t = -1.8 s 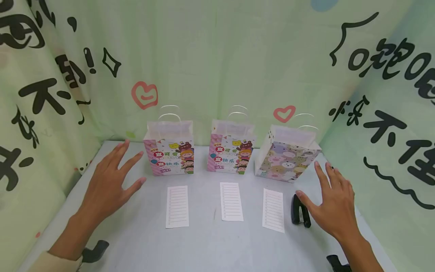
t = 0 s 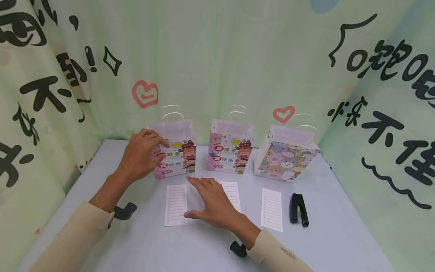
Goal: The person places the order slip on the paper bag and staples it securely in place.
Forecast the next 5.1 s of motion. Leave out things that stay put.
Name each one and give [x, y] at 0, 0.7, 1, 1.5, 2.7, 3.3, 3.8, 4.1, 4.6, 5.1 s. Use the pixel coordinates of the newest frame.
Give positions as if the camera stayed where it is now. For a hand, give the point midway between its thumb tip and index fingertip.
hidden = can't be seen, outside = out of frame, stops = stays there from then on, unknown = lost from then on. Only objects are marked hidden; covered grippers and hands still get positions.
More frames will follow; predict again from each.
white lined order slip: [176, 205] [176, 205] [175, 206] [181, 202] [177, 169] [174, 163] [174, 158] stops
right hand: [192, 194] [183, 197] [181, 199] [188, 194] [185, 167] [182, 159] [184, 158] [194, 160] [217, 165] [242, 171]

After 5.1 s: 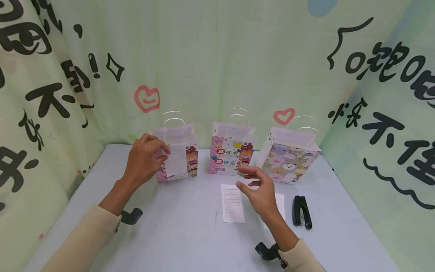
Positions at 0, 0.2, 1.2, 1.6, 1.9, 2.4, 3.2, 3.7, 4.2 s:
black stapler: [302, 212] [302, 212] [302, 212] [302, 212] [300, 210] [300, 209] [289, 199] [269, 191] [248, 184]
right hand: [244, 174] [256, 177] [298, 193] [299, 199] [298, 200] [298, 202] [289, 195] [269, 189] [248, 184]

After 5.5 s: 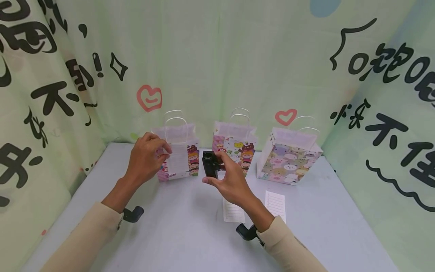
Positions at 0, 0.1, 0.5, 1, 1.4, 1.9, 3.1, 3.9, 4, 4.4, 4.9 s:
black stapler: [211, 165] [208, 163] [200, 156] [190, 145] [183, 139] [176, 139] [176, 141] [203, 138] [207, 141] [223, 154] [243, 169]
right hand: [213, 167] [211, 165] [202, 159] [193, 148] [186, 143] [180, 142] [180, 145] [203, 142] [208, 145] [227, 154] [245, 167]

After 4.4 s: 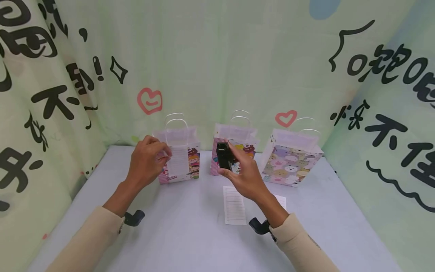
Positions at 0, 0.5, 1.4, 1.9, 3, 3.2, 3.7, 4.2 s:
black stapler: [225, 156] [245, 171] [289, 197] [301, 205] [302, 211] [307, 214] stops
left hand: [176, 156] [176, 156] [176, 156] [175, 156] [214, 156] [225, 155] [234, 150] [235, 150]
right hand: [228, 156] [246, 169] [289, 195] [301, 202] [297, 202] [290, 199] [268, 194] [250, 193]

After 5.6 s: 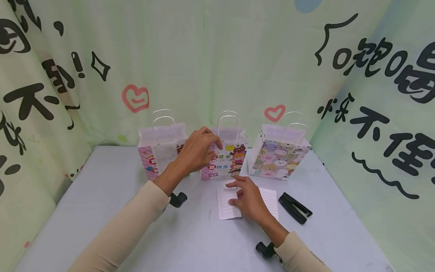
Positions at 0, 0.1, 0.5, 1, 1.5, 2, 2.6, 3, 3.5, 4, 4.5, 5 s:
white lined order slip: [228, 200] [229, 199] [232, 199] [225, 181] [222, 164] [221, 161] stops
right hand: [233, 192] [235, 192] [238, 192] [233, 177] [231, 162] [232, 157] [249, 167] [267, 176] [287, 188] [290, 198] [290, 201] [291, 206]

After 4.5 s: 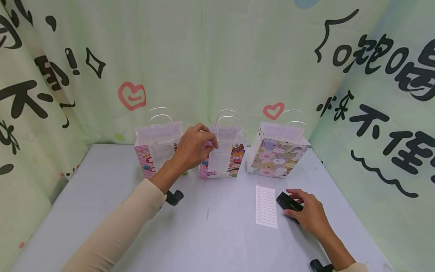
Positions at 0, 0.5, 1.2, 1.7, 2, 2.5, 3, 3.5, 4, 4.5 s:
black stapler: [290, 205] [289, 204] [275, 191] [262, 183] [257, 180] [249, 171] [244, 160] [242, 144] [232, 138] [229, 139]
right hand: [289, 199] [289, 204] [275, 189] [261, 178] [253, 175] [247, 166] [241, 156] [238, 143] [229, 139] [226, 141]

